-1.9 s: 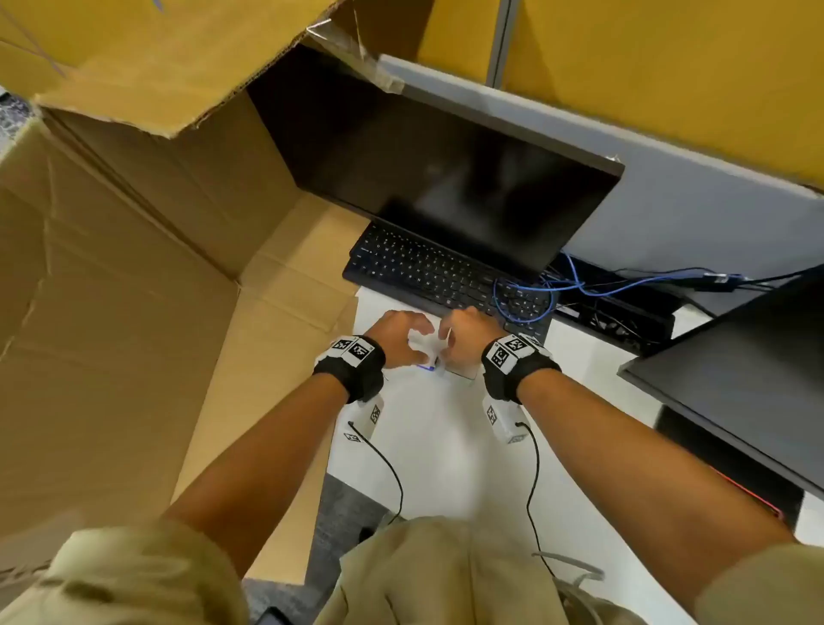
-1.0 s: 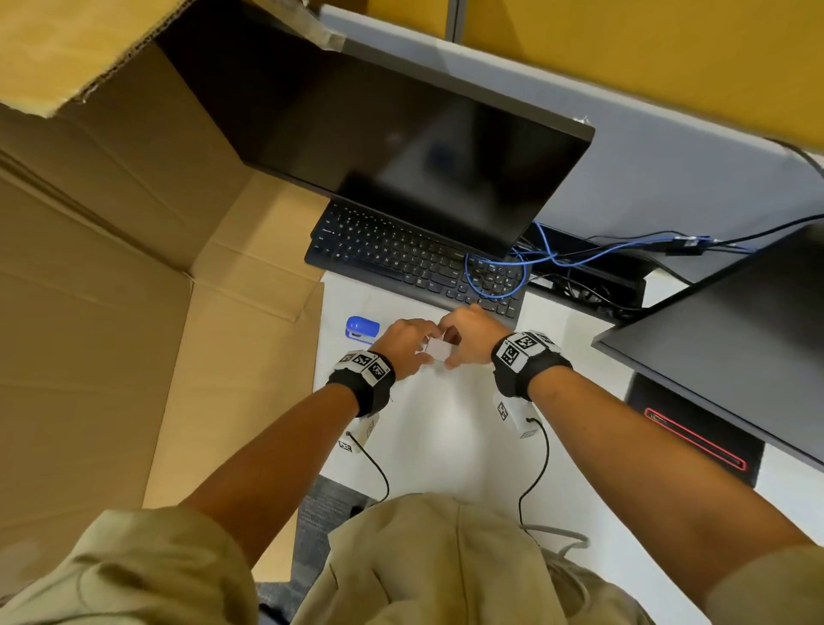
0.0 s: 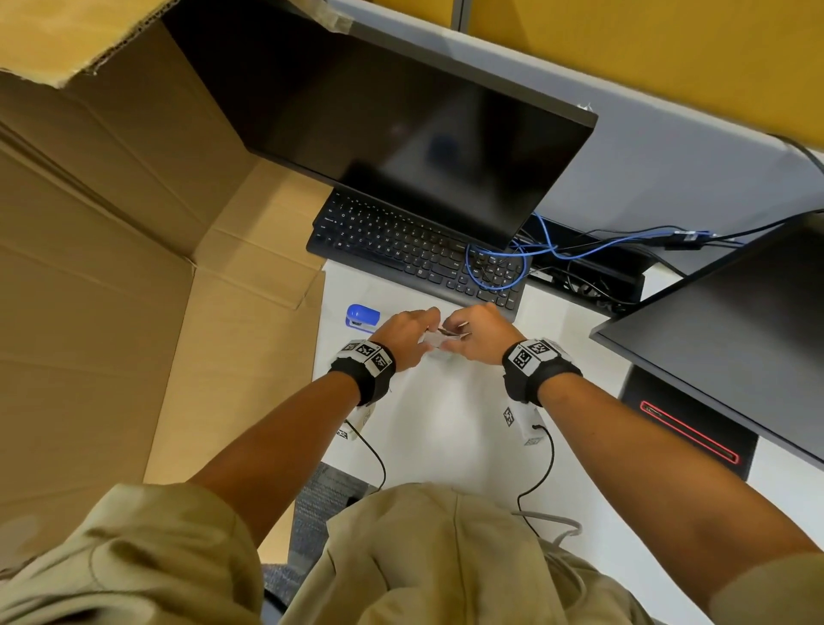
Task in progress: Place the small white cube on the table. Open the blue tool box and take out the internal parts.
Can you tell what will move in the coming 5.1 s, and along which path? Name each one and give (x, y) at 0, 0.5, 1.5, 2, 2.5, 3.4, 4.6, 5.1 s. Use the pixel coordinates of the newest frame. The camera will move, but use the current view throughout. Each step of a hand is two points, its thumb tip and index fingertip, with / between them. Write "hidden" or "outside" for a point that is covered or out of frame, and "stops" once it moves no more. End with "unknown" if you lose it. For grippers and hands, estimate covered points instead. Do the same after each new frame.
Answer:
blue stapler: (366, 318) (366, 318) (366, 318) (366, 318) (366, 318) (366, 318) (366, 318) (368, 344)
strip of metal staples: hidden hidden hidden hidden (449, 345) (417, 315) (392, 317) hidden
left hand: (429, 346)/(432, 332) (429, 360)/(438, 338) (435, 363)/(436, 334) (436, 360)/(432, 327) (455, 353)/(458, 336) (414, 320)/(418, 325) (387, 325)/(399, 308) (383, 328)/(401, 332)
right hand: (440, 348)/(443, 335) (450, 349)/(440, 345) (444, 356)/(453, 349) (453, 348)/(458, 352) (469, 348)/(466, 352) (429, 353)/(432, 332) (454, 356)/(448, 329) (458, 355)/(451, 331)

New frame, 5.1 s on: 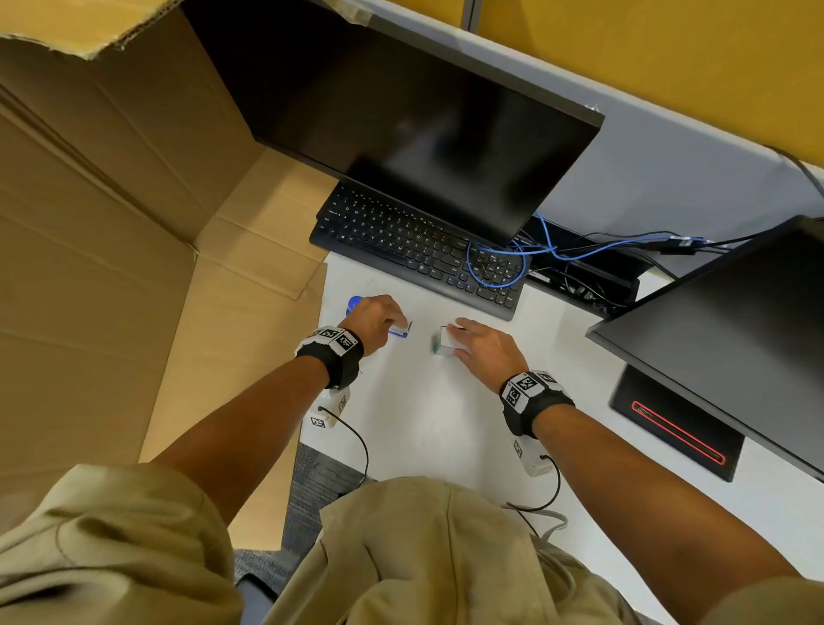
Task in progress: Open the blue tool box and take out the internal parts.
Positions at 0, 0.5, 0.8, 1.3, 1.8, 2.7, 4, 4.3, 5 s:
small white staple box: (449, 340) (458, 337) (433, 337) (463, 338) stops
blue stapler: (382, 320) (390, 324) (397, 336) (397, 371) (404, 377) (481, 392) (451, 380) (440, 376) (428, 377)
left hand: (383, 320)/(402, 325) (381, 336)/(393, 309) (384, 333)/(398, 321) (406, 358)/(405, 338) (396, 387)/(419, 344) (472, 403)/(481, 377) (422, 371)/(427, 351) (397, 366)/(399, 346) (344, 359)/(362, 339)
right hand: (457, 349)/(451, 325) (467, 348)/(464, 321) (440, 356)/(435, 327) (426, 369)/(421, 359) (404, 399)/(425, 348) (483, 406)/(486, 385) (482, 396)/(479, 395) stops

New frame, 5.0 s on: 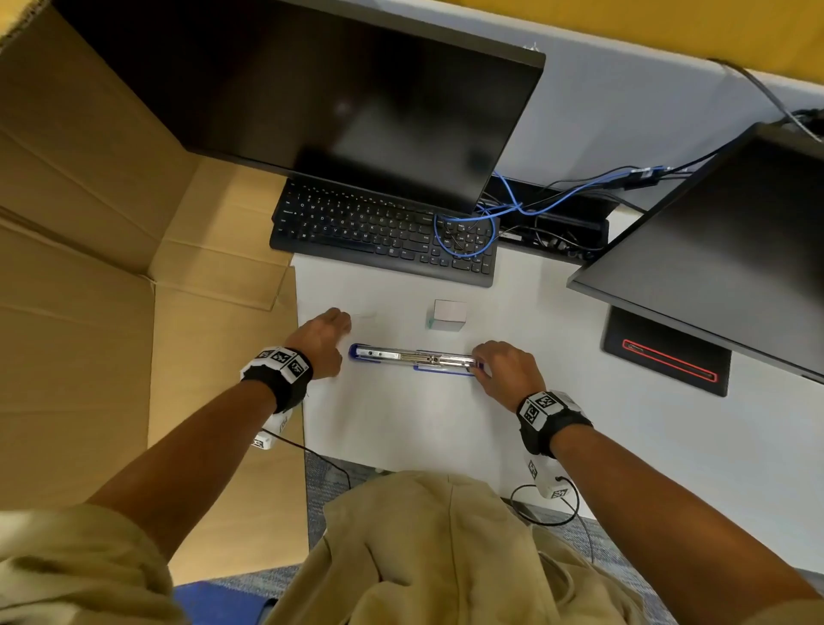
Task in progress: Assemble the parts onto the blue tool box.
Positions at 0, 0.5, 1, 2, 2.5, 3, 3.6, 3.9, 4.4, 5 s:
blue stapler: (420, 360) (435, 360) (426, 361) (437, 362) (441, 363) (439, 363) (441, 363) (426, 361) (428, 365) (454, 367)
strip of metal staples: hidden (428, 346) (455, 350) (455, 359) (458, 359) (455, 357) (454, 359) hidden hidden hidden
left hand: (332, 360)/(346, 336) (417, 353)/(436, 350) (443, 359)/(454, 351) (442, 360)/(447, 356) (445, 360)/(450, 354) (439, 365)/(443, 359) (434, 363)/(437, 360) (406, 377)/(411, 351) (395, 369)/(403, 357) (443, 373)/(449, 357)
right hand: (477, 366)/(479, 364) (472, 370)/(477, 363) (456, 355)/(450, 351) (469, 368)/(462, 356) (473, 368)/(466, 362) (466, 376)/(460, 367) (479, 384)/(466, 369) (484, 385)/(471, 373) stops

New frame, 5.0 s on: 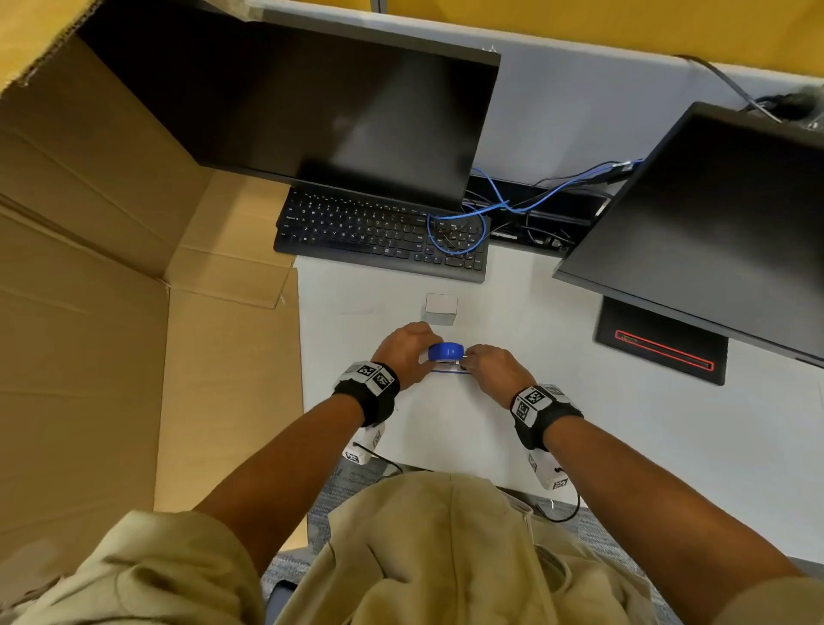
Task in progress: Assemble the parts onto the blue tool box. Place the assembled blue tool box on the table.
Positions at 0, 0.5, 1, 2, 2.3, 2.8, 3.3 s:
small white staple box: (440, 308) (440, 308) (440, 308) (366, 296) (358, 292) stops
blue stapler: (445, 357) (447, 367) (446, 361) (437, 331) (424, 314) (410, 305) (411, 303)
left hand: (434, 362)/(440, 347) (434, 369)/(445, 354) (434, 347)/(439, 326) (350, 302)/(360, 293) (338, 297)/(352, 285) (337, 293)/(345, 283) (344, 296)/(348, 276)
right hand: (474, 370)/(464, 365) (458, 381)/(468, 348) (456, 377)/(451, 367) (461, 345)/(453, 333) (452, 325)/(442, 316) (434, 309)/(427, 304) (431, 309)/(426, 297)

